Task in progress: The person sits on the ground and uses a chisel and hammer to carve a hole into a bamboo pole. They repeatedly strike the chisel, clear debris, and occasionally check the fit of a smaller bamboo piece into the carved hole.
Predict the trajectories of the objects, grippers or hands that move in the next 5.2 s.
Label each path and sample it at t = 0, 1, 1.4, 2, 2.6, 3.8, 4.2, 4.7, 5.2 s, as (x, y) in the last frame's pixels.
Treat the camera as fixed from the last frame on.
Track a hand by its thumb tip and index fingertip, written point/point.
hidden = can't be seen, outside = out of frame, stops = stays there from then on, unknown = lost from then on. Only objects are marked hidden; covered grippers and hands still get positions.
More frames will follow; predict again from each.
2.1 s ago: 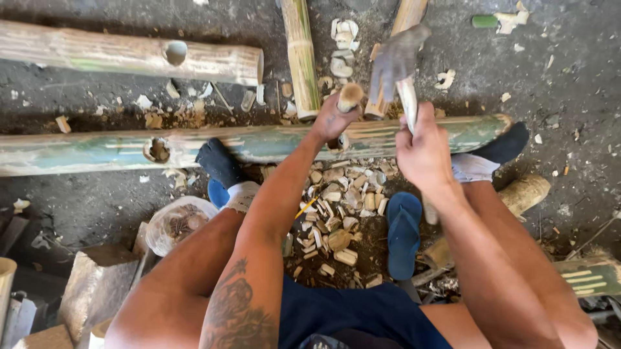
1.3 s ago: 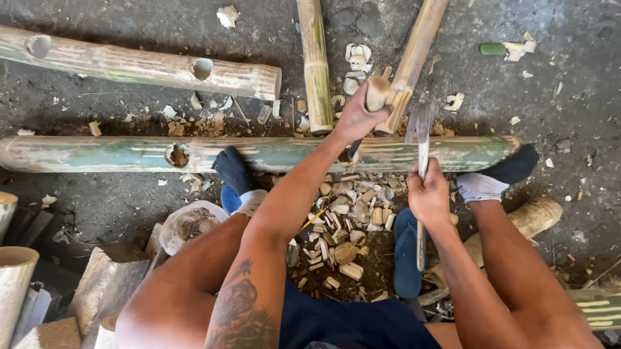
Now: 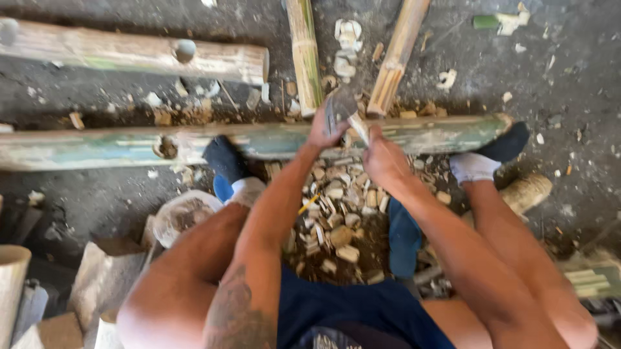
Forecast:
claw hammer with wooden handle: (357, 124) (402, 131) (380, 113) (356, 119) (366, 137) (348, 125) (355, 126) (372, 137) (421, 153)
chisel with wooden handle: (334, 122) (337, 109) (330, 113) (337, 123) (340, 116) (324, 128) (326, 128) (328, 129) (364, 158)
left hand: (354, 118)/(350, 96) (358, 108)/(346, 90) (353, 112)/(341, 97) (357, 122)/(336, 99) (360, 133)/(353, 109) (340, 118)/(322, 105) (346, 126)/(338, 122) (352, 131)/(334, 117) (373, 178)/(389, 157)
right hand: (372, 149)/(379, 129) (399, 151)/(401, 143) (388, 143)/(393, 130) (377, 145)/(380, 125) (379, 160)/(386, 142) (370, 137)/(372, 119) (377, 139)/(376, 123) (378, 149)/(387, 133) (406, 165)/(414, 161)

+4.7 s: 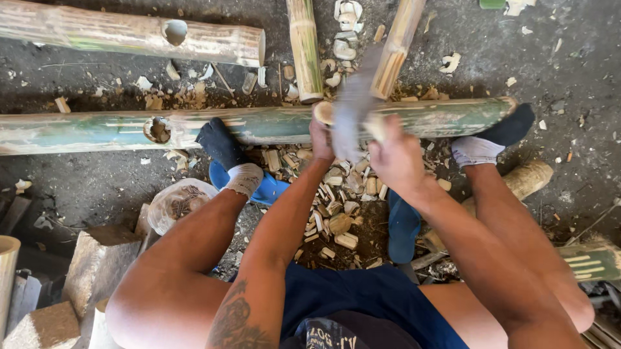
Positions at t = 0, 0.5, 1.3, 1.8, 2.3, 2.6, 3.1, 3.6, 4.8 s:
claw hammer with wooden handle: (371, 124) (419, 142) (398, 184) (378, 164) (386, 146) (371, 164) (404, 166) (395, 170) (372, 131)
chisel with wooden handle: (325, 118) (361, 148) (351, 145) (342, 138) (345, 125) (349, 132) (351, 148) (343, 146) (349, 125)
left hand: (350, 120)/(331, 105) (370, 168)/(387, 146) (370, 172)/(368, 143) (371, 158)/(365, 134) (373, 141)/(367, 122) (367, 141)/(361, 126) (355, 168)/(376, 149) (346, 167)/(363, 147) (364, 132)/(366, 105)
right hand: (376, 137)/(386, 120) (405, 153)/(412, 150) (391, 185)/(390, 183) (385, 175)/(386, 173) (384, 167)/(385, 166) (386, 163)/(382, 160) (403, 173)/(400, 184) (393, 177)/(397, 183) (376, 136)/(375, 139)

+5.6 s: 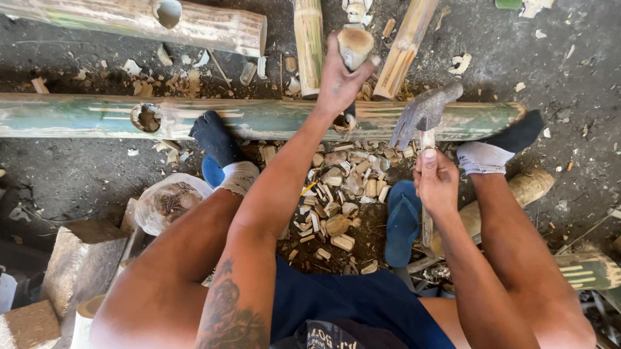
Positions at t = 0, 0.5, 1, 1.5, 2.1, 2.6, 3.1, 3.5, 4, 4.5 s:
claw hammer with wooden handle: (427, 141) (432, 137) (431, 93) (418, 98) (393, 128) (384, 113) (424, 128) (427, 129) (428, 120) (387, 99)
chisel with wooden handle: (352, 70) (349, 71) (366, 85) (372, 95) (364, 118) (356, 107) (330, 121) (344, 59) (344, 70) (361, 101)
left hand: (377, 60)/(350, 32) (368, 64)/(353, 41) (395, 100)/(382, 70) (387, 105)/(381, 77) (380, 114)/(380, 80) (370, 111)/(371, 79) (345, 118)/(338, 100) (357, 55)/(337, 25) (359, 54)/(347, 40) (383, 102)/(366, 76)
right hand: (428, 151)/(419, 168) (434, 148)/(424, 166) (427, 107)/(433, 103) (418, 113)/(424, 106) (398, 132)/(413, 125) (389, 123)/(403, 118) (416, 139)/(420, 145) (422, 144)/(423, 154) (422, 135)/(429, 142) (400, 102)/(416, 94)

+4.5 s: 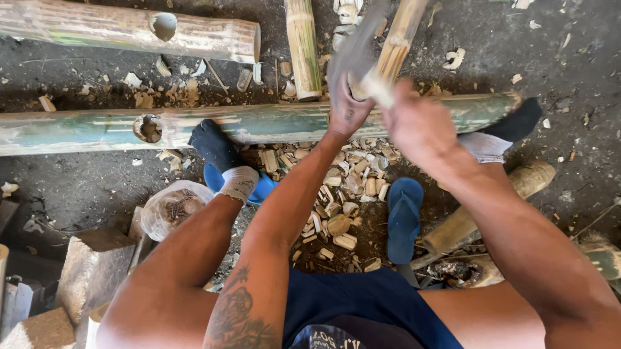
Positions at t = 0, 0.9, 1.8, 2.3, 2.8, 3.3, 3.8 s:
claw hammer with wooden handle: (376, 89) (479, 67) (425, 130) (411, 139) (426, 122) (403, 103) (414, 96)
chisel with wooden handle: (355, 95) (358, 98) (333, 99) (342, 87) (345, 94) (364, 105) (362, 110)
left hand: (377, 94)/(358, 70) (377, 103)/(365, 84) (345, 97)/(331, 77) (367, 89)/(353, 60) (364, 89)/(357, 71) (378, 107)/(373, 82) (381, 119)/(378, 86)
right hand: (389, 91)/(404, 83) (438, 85)/(451, 65) (417, 142)/(426, 149) (403, 144)/(411, 151) (417, 137)/(425, 139) (413, 130)/(427, 127) (428, 130)/(440, 122)

